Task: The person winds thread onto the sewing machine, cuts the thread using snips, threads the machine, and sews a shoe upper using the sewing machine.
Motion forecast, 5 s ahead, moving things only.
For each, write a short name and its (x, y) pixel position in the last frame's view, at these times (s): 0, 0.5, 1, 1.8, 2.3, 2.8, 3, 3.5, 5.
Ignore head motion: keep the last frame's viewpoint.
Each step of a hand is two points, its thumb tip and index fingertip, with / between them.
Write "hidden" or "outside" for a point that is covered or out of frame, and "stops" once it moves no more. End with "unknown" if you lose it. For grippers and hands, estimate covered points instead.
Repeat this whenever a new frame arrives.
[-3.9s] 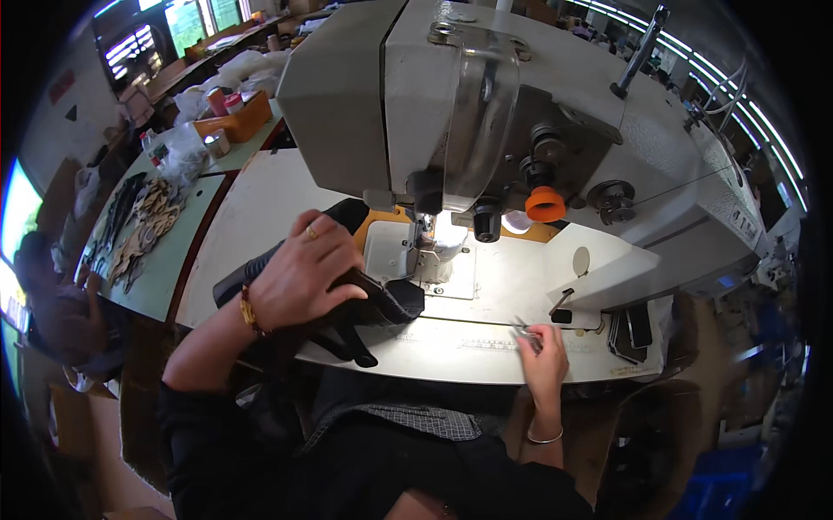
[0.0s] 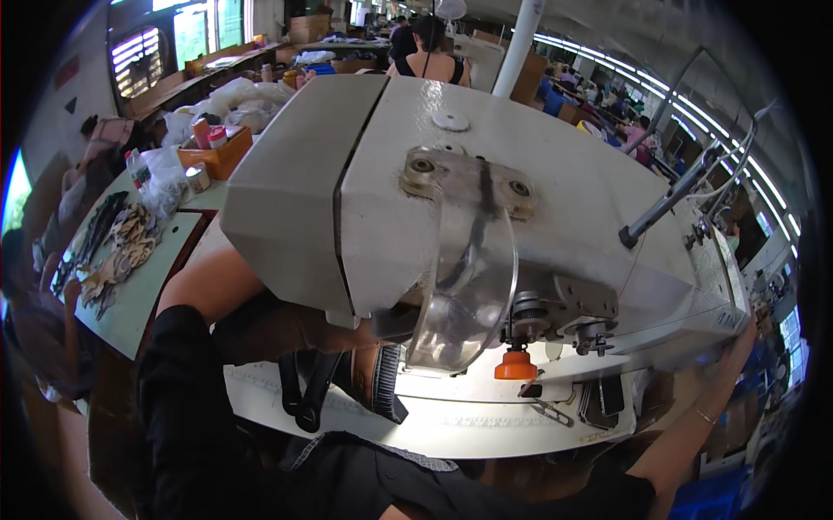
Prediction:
right hand: (750, 310)/(742, 298) (740, 325)/(734, 309) (430, 396)/(421, 378) (351, 394)/(350, 390) (354, 389)/(352, 387) (356, 386)/(355, 386) (355, 381)/(356, 387) (358, 379)/(357, 379) (364, 370)/(364, 378)

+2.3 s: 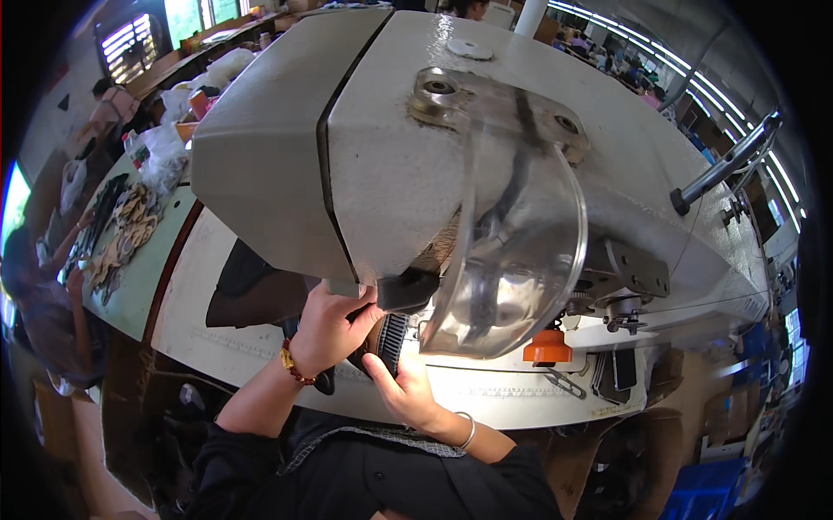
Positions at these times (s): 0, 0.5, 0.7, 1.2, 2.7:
left hand: (380, 311)/(376, 297) (382, 302)/(379, 294) (382, 299)/(379, 289) (382, 292)/(377, 284) (385, 292)/(379, 278)
right hand: (367, 358)/(364, 356) (369, 354)/(368, 355) (368, 350)/(369, 356) (371, 347)/(370, 347) (377, 338)/(377, 346)

